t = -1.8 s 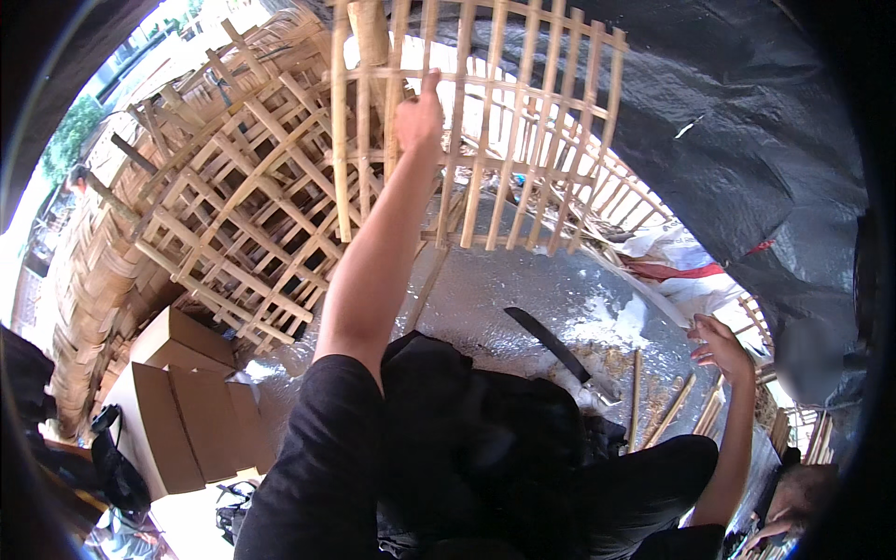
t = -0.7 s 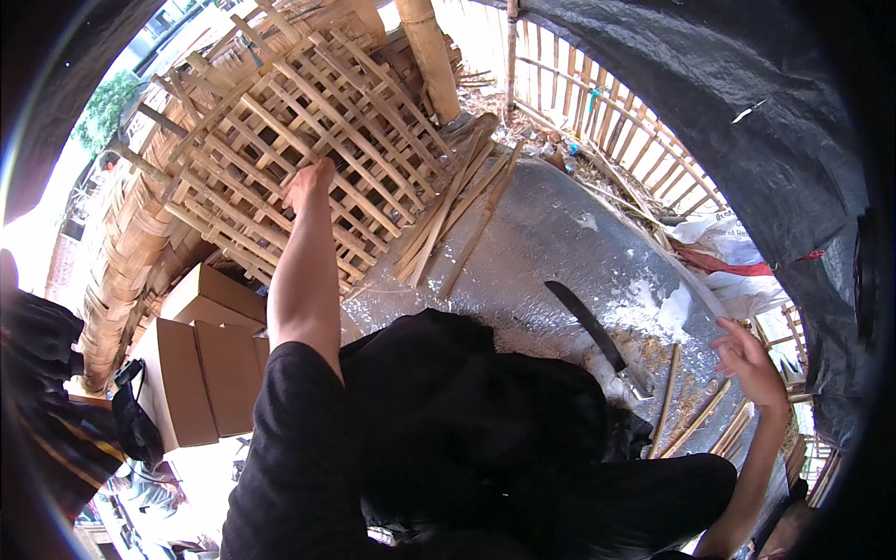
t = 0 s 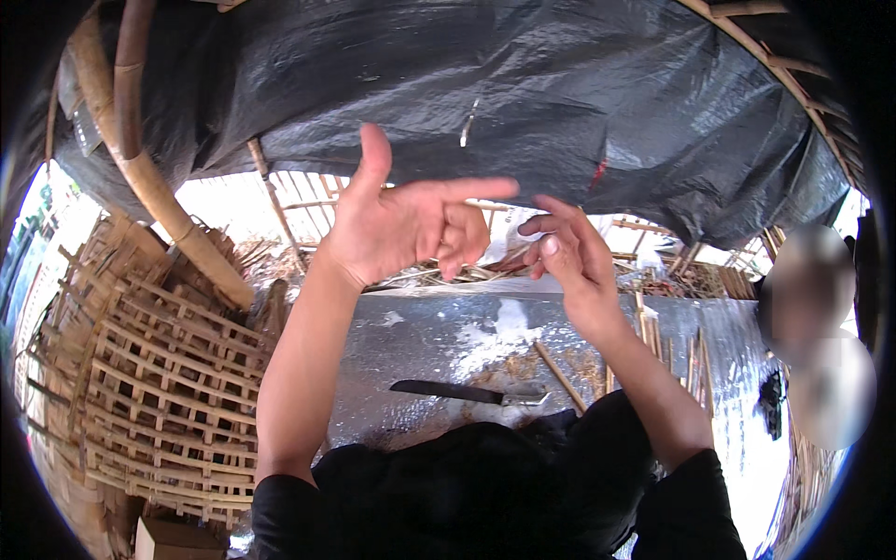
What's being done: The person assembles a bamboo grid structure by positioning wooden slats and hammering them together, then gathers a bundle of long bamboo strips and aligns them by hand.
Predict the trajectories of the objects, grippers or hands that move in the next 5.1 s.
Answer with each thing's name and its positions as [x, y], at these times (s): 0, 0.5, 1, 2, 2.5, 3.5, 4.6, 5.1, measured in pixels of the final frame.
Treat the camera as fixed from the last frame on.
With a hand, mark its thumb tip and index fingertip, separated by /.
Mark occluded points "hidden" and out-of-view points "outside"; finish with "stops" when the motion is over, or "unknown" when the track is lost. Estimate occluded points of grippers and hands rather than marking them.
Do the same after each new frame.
left hand: [344, 123]/[509, 191] [389, 147]/[545, 261] [420, 154]/[557, 268] [341, 148]/[568, 285] [350, 154]/[559, 286] [522, 249]/[534, 246] [537, 275]/[566, 251] [539, 282]/[549, 258]
right hand: [527, 253]/[529, 214] [537, 258]/[531, 251] [547, 258]/[534, 254] [553, 296]/[540, 252] [540, 297]/[541, 251] [586, 261]/[547, 231] [660, 230]/[542, 244] [686, 279]/[513, 246]

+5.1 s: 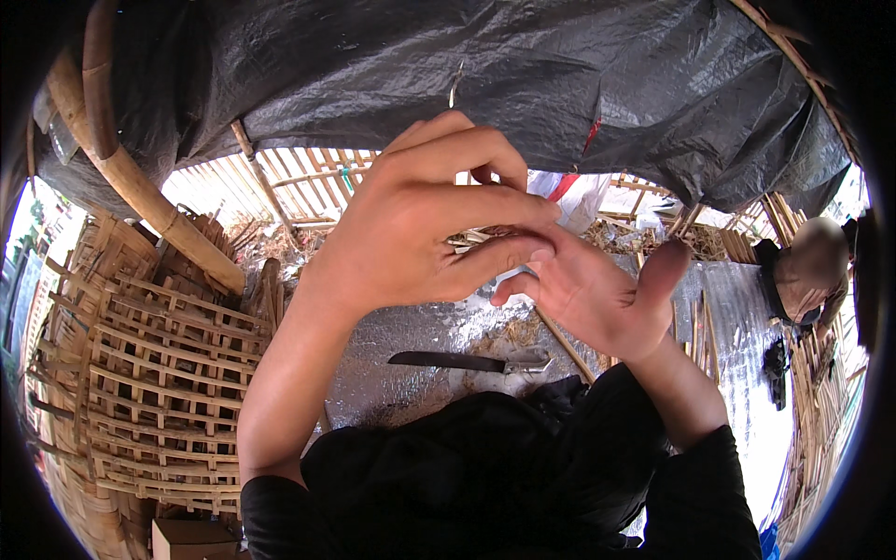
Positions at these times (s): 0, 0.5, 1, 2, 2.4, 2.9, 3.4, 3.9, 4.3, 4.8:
left hand: [527, 246]/[537, 217] [509, 243]/[484, 152] [529, 304]/[491, 94] [519, 231]/[462, 80] [488, 257]/[445, 103] [512, 259]/[463, 103] [516, 331]/[486, 80] [522, 259]/[525, 91] [537, 325]/[511, 97] [542, 287]/[540, 92]
right hand: [696, 239]/[496, 207] [525, 270]/[515, 211] [514, 347]/[501, 218] [480, 322]/[496, 207] [475, 338]/[475, 233] [488, 325]/[493, 206] [498, 283]/[491, 254] [498, 236]/[517, 283] [503, 275]/[503, 285] [499, 225]/[504, 267]

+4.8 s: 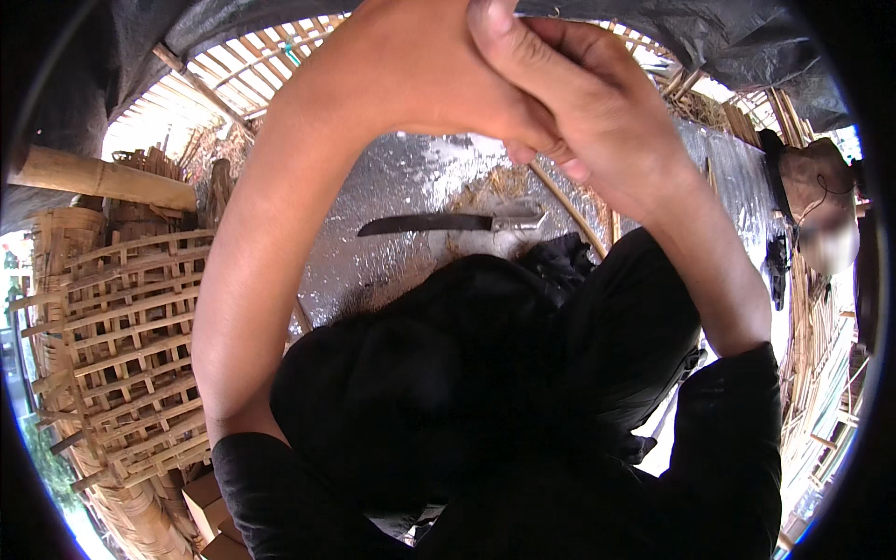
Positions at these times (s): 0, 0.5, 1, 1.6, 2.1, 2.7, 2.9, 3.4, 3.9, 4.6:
single bamboo strip: [574, 216] [574, 216] [574, 216] [631, 176] [639, 188] [623, 202] stops
bundle of bamboo strips: [178, 224] [178, 224] [178, 224] [178, 224] [178, 224] [178, 224] [178, 224] [245, 255] [238, 258] [257, 228]
right hand: [467, 18]/[483, 93] [554, 73]/[547, 119] [539, 303]/[541, 275] [609, 273]/[618, 263] [639, 243]/[635, 243] [630, 257]/[639, 254] [614, 259]/[623, 255] [611, 259]/[620, 254] [615, 263]/[621, 257] [621, 293]/[625, 287]

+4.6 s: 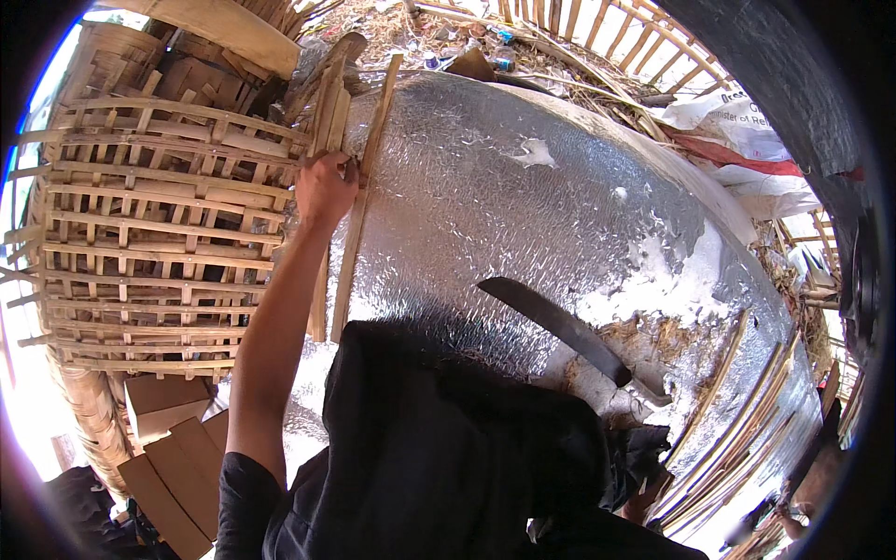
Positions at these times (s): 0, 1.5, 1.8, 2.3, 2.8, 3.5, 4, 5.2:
black claw hammer: hidden [589, 438] [587, 437] [586, 442] [592, 443] [595, 445] [614, 437] [654, 422]
bundle of bamboo strips: [329, 196] [349, 266] [349, 266] [349, 266] [349, 266] [349, 266] [349, 266] [331, 205]
left hand: [352, 162]/[348, 157] [576, 442]/[583, 429] [575, 444]/[584, 436] [573, 448]/[579, 437] [576, 441]/[581, 434] [580, 432]/[587, 429] [523, 397]/[537, 378] [342, 259]/[312, 232]
right hand: [653, 476]/[660, 472] [561, 464]/[591, 433] [558, 463]/[594, 434] [554, 477]/[588, 444] [557, 474]/[589, 442] [565, 472]/[593, 442] [614, 430]/[591, 416] [663, 417]/[654, 406]

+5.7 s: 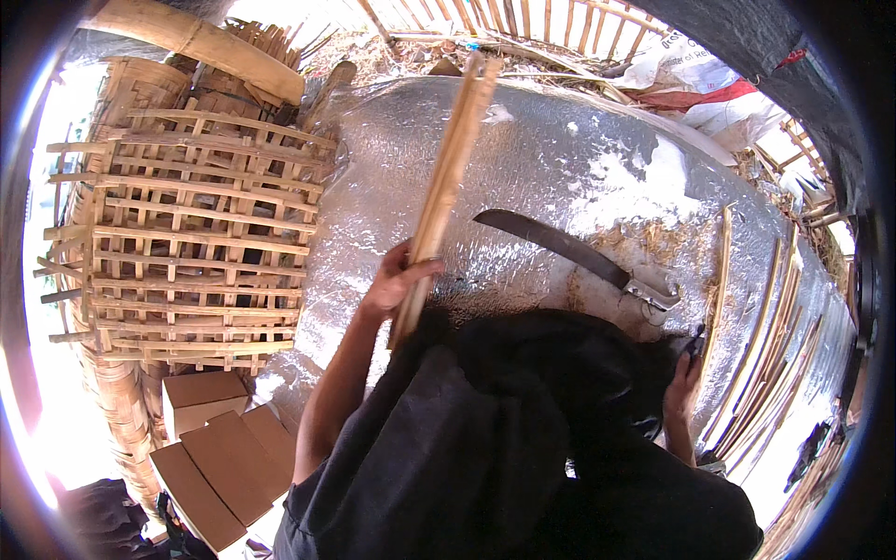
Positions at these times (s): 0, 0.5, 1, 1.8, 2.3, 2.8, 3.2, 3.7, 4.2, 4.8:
bundle of bamboo strips: [440, 199] [461, 207] [586, 221] [616, 274] [601, 279] [582, 261] [572, 223] [562, 221] [588, 199] [611, 141]
left hand: [438, 267]/[434, 249] [456, 262]/[448, 248] [552, 301]/[540, 264] [553, 310]/[550, 321] [545, 302]/[547, 316] [547, 283]/[535, 285] [558, 252]/[557, 249] [547, 224]/[556, 243] [565, 245]/[560, 230] [538, 237]/[531, 184]
right hand: [684, 353]/[694, 347] [686, 363]/[708, 348] [587, 282]/[590, 265] [581, 295]/[593, 313] [582, 295]/[587, 299] [572, 268]/[580, 275] [564, 232]/[588, 218] [551, 245]/[563, 240] [550, 215]/[567, 202] [536, 206]/[566, 156]

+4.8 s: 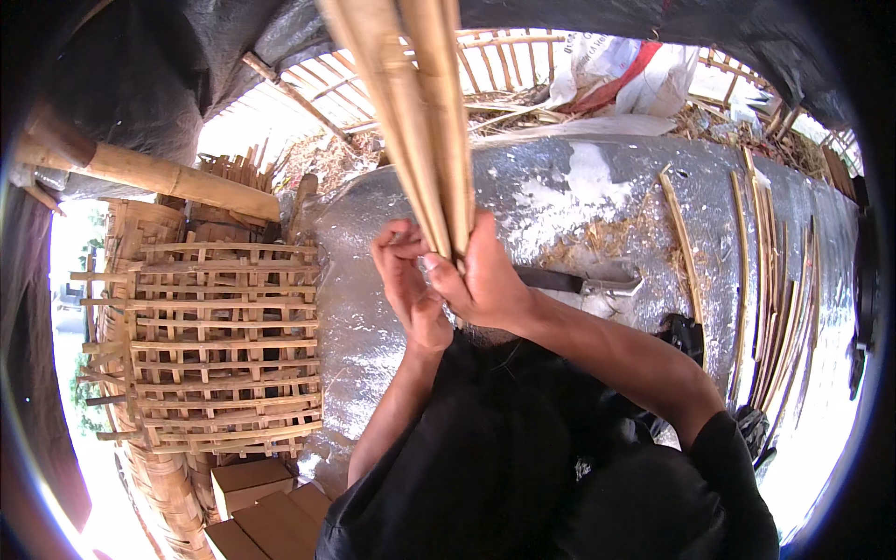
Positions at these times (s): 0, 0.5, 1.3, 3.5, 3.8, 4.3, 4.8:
bundle of bamboo strips: [442, 196] [366, 305] [363, 274] [401, 303] [406, 305] [417, 303] [425, 301]
left hand: [439, 282]/[429, 245] [419, 305]/[356, 233] [370, 291]/[423, 235] [296, 287]/[321, 291] [318, 299]/[367, 286] [343, 289]/[376, 270] [365, 277]/[387, 263]
right hand: [427, 261]/[443, 214] [430, 331]/[429, 278] [437, 319]/[435, 269] [502, 330]/[508, 271] [514, 333]/[515, 311] [519, 333]/[520, 314] [515, 330]/[524, 315]

